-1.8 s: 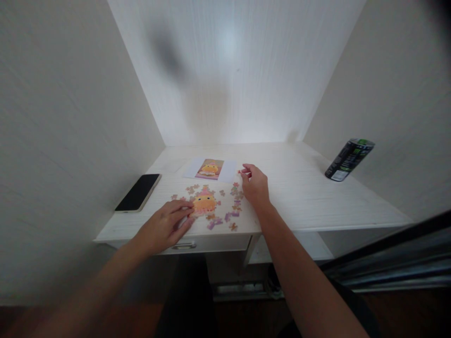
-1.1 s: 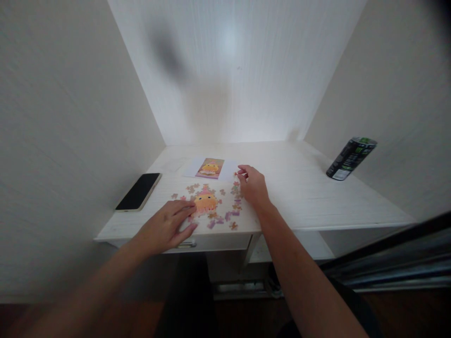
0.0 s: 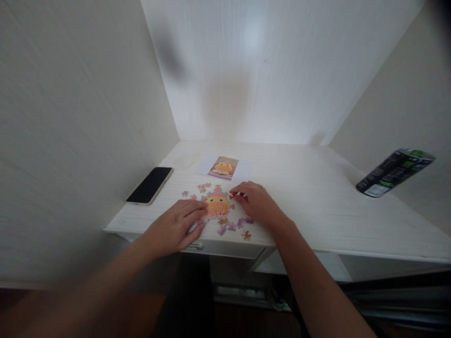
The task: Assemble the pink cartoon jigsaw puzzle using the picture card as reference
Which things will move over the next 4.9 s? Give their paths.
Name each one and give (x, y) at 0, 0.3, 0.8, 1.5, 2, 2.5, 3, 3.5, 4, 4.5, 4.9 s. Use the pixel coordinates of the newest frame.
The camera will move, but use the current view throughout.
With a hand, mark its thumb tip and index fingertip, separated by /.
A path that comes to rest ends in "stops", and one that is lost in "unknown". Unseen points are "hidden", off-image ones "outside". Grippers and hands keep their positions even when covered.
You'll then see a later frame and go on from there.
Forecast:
left hand: (200, 225)/(210, 214) (199, 225)/(208, 214) (199, 224)/(208, 213) (200, 222)/(207, 214) (198, 217)/(202, 204) (199, 219)/(206, 209) (201, 221)/(208, 213) (202, 221)/(208, 216) (199, 217)/(205, 205) (199, 216)/(202, 206) (200, 218)/(204, 209)
right hand: (237, 195)/(230, 195) (237, 198)/(229, 199) (236, 197)/(230, 197) (237, 196)/(230, 196) (243, 210)/(236, 209) (223, 223)/(222, 221) (203, 234)/(207, 217) (206, 230)/(208, 218) (207, 230)/(208, 220) stops

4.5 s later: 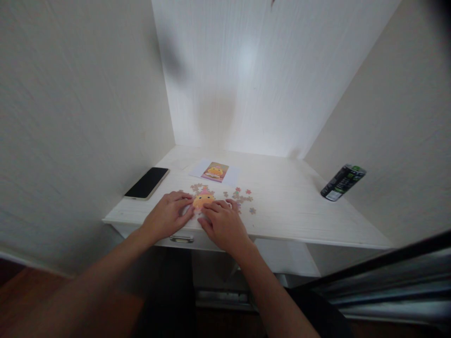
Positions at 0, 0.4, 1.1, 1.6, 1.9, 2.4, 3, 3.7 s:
pink jigsaw piece: (249, 192) (249, 192) (238, 187) (222, 183) (215, 191) (214, 195) (215, 200) (214, 203)
right hand: (200, 220)/(201, 214) (201, 219)/(201, 215) (240, 189)/(234, 187) (224, 184)/(220, 186) (217, 191)/(209, 190) (215, 193)/(214, 194) (216, 199)/(218, 201) (216, 203)/(213, 205)

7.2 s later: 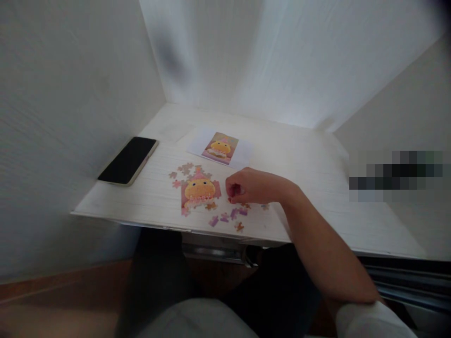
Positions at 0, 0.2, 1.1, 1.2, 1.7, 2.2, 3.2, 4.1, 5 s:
dusty pink jigsaw piece: (230, 198) (222, 192) (216, 181) (215, 180) (215, 181) (216, 181) (217, 181) hidden hidden
pinkish-tan jigsaw piece: hidden hidden hidden hidden hidden hidden hidden (236, 168) (215, 178)
right hand: (234, 200)/(232, 199) (230, 199)/(224, 197) (219, 179)/(213, 181) (219, 179)/(213, 183) (220, 179)/(212, 183) (221, 182)/(212, 185) (222, 179)/(214, 183) (237, 169)/(233, 167) (220, 180)/(215, 179)

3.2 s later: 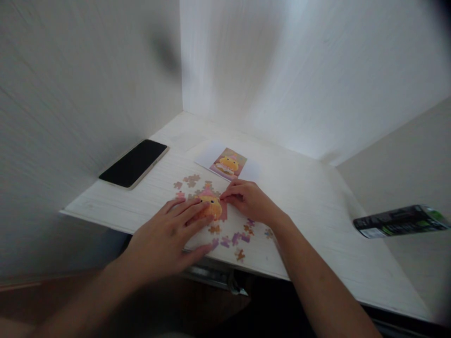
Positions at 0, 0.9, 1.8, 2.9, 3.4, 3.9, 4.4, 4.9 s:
pinkish-tan jigsaw piece: hidden (244, 188) (222, 195) (221, 194) (220, 194) (221, 196) hidden hidden
left hand: (208, 247)/(214, 219) (203, 241)/(214, 218) (215, 216)/(228, 213) (220, 222)/(226, 214) (220, 219)/(226, 214) (219, 219)/(225, 213) (216, 214)/(224, 210) (213, 214)/(220, 211)
right hand: (228, 197)/(220, 200) (244, 189)/(240, 186) (226, 199)/(221, 196) (227, 198)/(219, 195) (226, 198)/(219, 194) (226, 199)/(217, 198) (230, 200)/(224, 198) (224, 221)/(214, 224)

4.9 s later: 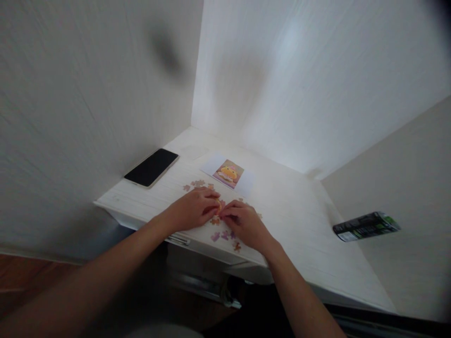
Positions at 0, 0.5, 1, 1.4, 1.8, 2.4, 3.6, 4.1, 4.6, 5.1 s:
tan jigsaw piece: hidden hidden hidden hidden hidden hidden (261, 217) (261, 217) (263, 217) (225, 194)
left hand: (216, 211)/(222, 210) (218, 217)/(222, 211) (219, 220)/(223, 209) (219, 220)/(223, 210) (218, 220)/(223, 210) (216, 207)/(221, 199) (169, 205)/(173, 193) (196, 181)/(200, 177) (211, 189)/(213, 173) (223, 196)/(221, 178)
right hand: (225, 218)/(217, 219) (224, 221)/(217, 219) (225, 221)/(220, 218) (226, 220)/(218, 219) (226, 223)/(218, 221) (269, 234)/(264, 227) (264, 234)/(264, 229) (265, 235)/(264, 229) (264, 219)/(261, 215) (227, 197)/(223, 195)

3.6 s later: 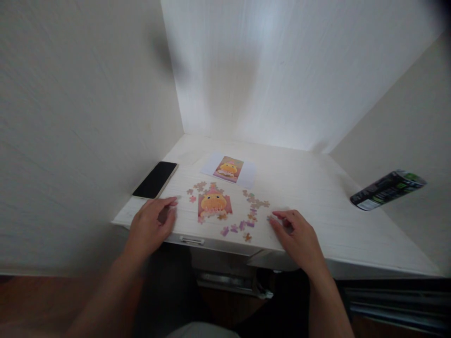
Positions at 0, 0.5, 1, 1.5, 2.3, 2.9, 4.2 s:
tan jigsaw piece: (266, 204) (266, 204) (267, 204) (226, 189) (227, 193) hidden hidden
left hand: (175, 211)/(177, 200) (198, 184)/(201, 179) (210, 187)/(209, 173) (222, 192)/(218, 175) (222, 206)/(223, 198) (219, 200)/(221, 193) (186, 228)/(189, 221)
right hand: (273, 220)/(273, 215) (273, 220)/(272, 216) (266, 205)/(264, 202) (227, 192)/(224, 191) (230, 193)/(226, 195) (253, 210)/(251, 210) (252, 219)/(249, 215)

